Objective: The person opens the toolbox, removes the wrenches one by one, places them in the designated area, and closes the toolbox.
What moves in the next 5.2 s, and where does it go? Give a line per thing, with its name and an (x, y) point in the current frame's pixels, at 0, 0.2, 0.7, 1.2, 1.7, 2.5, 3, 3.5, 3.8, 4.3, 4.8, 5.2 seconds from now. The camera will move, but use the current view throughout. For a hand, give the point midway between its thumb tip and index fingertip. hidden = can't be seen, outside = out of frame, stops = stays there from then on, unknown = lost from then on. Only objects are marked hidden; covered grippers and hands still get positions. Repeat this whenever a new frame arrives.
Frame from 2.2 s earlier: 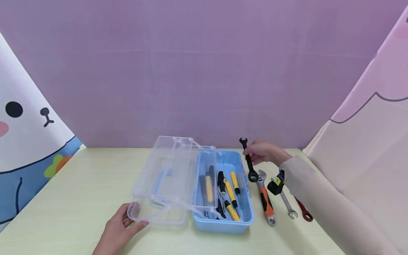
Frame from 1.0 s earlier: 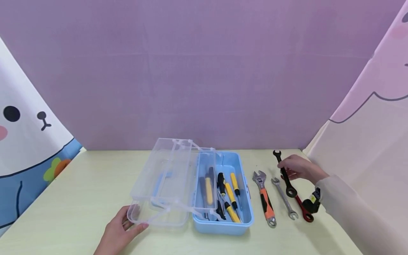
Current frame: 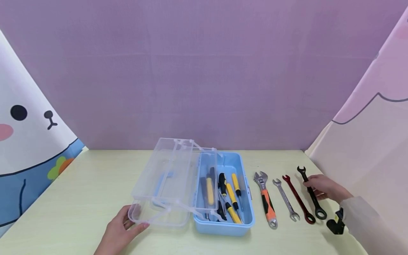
black combination wrench: (311, 193) (314, 197) (314, 199) (312, 201) (311, 201) (309, 205) (303, 198) stops
right hand: (304, 186) (306, 189) (308, 193) (310, 193) (310, 195) (307, 198) (303, 190) (284, 187) (271, 185) (257, 185) (250, 188) (252, 186)

